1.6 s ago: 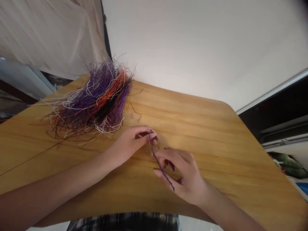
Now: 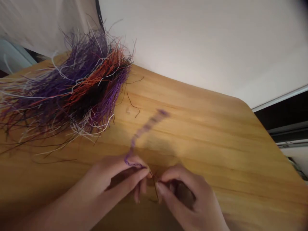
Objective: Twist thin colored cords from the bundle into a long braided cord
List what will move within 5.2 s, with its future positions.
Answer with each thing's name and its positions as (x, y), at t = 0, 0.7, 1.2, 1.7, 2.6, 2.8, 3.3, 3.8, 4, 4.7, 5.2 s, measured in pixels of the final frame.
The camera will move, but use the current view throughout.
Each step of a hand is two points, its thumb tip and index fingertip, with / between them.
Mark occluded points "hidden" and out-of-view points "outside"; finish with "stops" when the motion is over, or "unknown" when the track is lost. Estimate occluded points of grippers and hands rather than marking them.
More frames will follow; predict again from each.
purple and black braided cord: (133, 142) (144, 138) (182, 162) (193, 151) (198, 158) (199, 153) (189, 145) (178, 144) (176, 132) (187, 181) (169, 148)
left hand: (148, 171)/(144, 190) (151, 186)/(150, 193) (153, 190)/(147, 204) (166, 176)/(160, 187) (159, 197)/(153, 201) (159, 177)/(158, 188) (159, 180)/(159, 194) (152, 175)/(149, 192) (153, 173)/(146, 192) (159, 179)/(151, 198) (161, 168)/(160, 187)

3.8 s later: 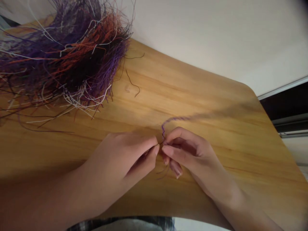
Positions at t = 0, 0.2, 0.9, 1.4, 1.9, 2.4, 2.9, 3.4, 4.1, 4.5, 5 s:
purple and black braided cord: (180, 119) (180, 106) (188, 154) (171, 123) (115, 154) (148, 102) (178, 123) (184, 105) (199, 154) (205, 123) (212, 129)
left hand: (153, 149)/(149, 164) (154, 146)/(146, 164) (160, 152)/(151, 168) (162, 141)/(161, 158) (161, 138)/(172, 159) (158, 134)/(145, 162) (160, 138)/(155, 155) (164, 145)/(163, 152) (162, 148)/(160, 157) (166, 154)/(165, 159) (157, 187)/(159, 198)
right hand: (164, 147)/(167, 147) (169, 143)/(173, 149) (168, 144)/(170, 147) (167, 157)/(162, 182) (170, 159)/(167, 178) (163, 168)/(159, 177) (165, 153)/(164, 157) (171, 146)/(170, 159) (168, 144)/(170, 155) (174, 137)/(176, 148) (177, 134)/(177, 146)

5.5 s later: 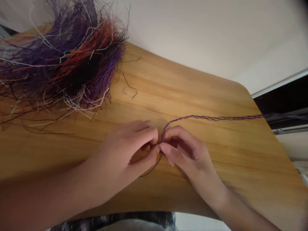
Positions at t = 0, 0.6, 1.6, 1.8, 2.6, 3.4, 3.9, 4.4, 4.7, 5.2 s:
purple and black braided cord: (193, 117) (183, 110) (138, 90) (125, 83) (173, 146) (188, 165) (196, 159) (201, 152) (206, 148) (203, 153)
left hand: (154, 144)/(149, 156) (154, 139)/(148, 151) (159, 124)/(155, 139) (160, 126)/(154, 137) (162, 139)/(157, 144) (163, 140)/(161, 145) (159, 141)/(156, 147) (175, 182)/(172, 175) (171, 193)/(172, 196) (166, 137)/(157, 153)
right hand: (162, 144)/(165, 146) (167, 138)/(169, 143) (168, 155)/(166, 173) (161, 167)/(157, 171) (167, 144)/(167, 157) (167, 136)/(166, 144) (166, 140)/(169, 148) (173, 135)/(173, 145) (177, 130)/(176, 134) (173, 134)/(174, 138)

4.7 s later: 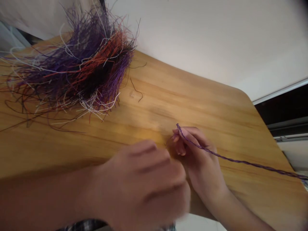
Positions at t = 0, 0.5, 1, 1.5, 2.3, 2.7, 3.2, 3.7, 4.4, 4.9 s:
purple and black braided cord: (207, 150) (205, 154) (197, 165) (193, 171) (189, 167) (182, 162) (188, 154) (188, 155) (170, 121) (176, 166)
left hand: (175, 189)/(175, 193) (170, 138)/(162, 153) (169, 147)/(166, 157) (173, 146)/(163, 152) (169, 138)/(161, 149) (163, 135)/(156, 141) (166, 138)/(162, 141) (165, 140)/(159, 148) (166, 130)/(160, 136) (166, 138)/(160, 145)
right hand: (180, 132)/(179, 136) (176, 135)/(178, 140) (174, 139)/(172, 147) (174, 140)/(171, 147) (160, 147)/(170, 143) (165, 142)/(166, 142) (167, 145)/(166, 148) (168, 146)/(171, 151) (164, 169)/(156, 167) (169, 143)/(169, 155)

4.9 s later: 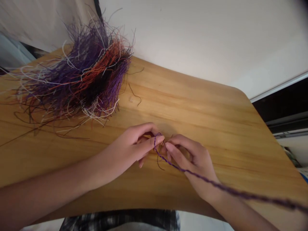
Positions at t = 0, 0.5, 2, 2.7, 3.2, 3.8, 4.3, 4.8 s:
purple and black braided cord: (176, 167) (174, 168) (200, 164) (184, 163) (170, 165) (168, 179) (170, 169) (165, 165)
left hand: (165, 140)/(160, 147) (164, 141)/(164, 144) (159, 173)/(159, 191) (157, 146)/(153, 156) (157, 141)/(150, 151) (164, 148)/(157, 158) (166, 133)/(164, 148) (167, 137)/(165, 144)
right hand: (168, 145)/(169, 157) (169, 144)/(169, 153) (171, 136)/(172, 147) (166, 146)/(169, 149) (169, 142)/(173, 146) (172, 144)/(171, 148) (175, 162)/(169, 167) (174, 144)/(173, 141)

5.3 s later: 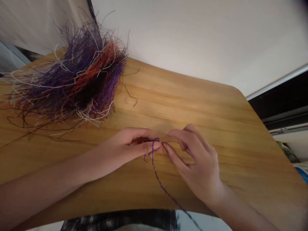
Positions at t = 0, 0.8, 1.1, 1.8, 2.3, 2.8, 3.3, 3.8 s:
purple and black braided cord: (156, 174) (142, 169) (154, 166) (156, 168) outside hidden hidden (82, 215)
left hand: (161, 144)/(161, 153) (161, 142)/(159, 149) (157, 136)/(153, 143) (156, 141)/(158, 143) outside unknown
right hand: (169, 143)/(167, 137) (164, 144)/(163, 150) (168, 135)/(167, 148) (167, 136)/(167, 150) (151, 213)/outside unknown

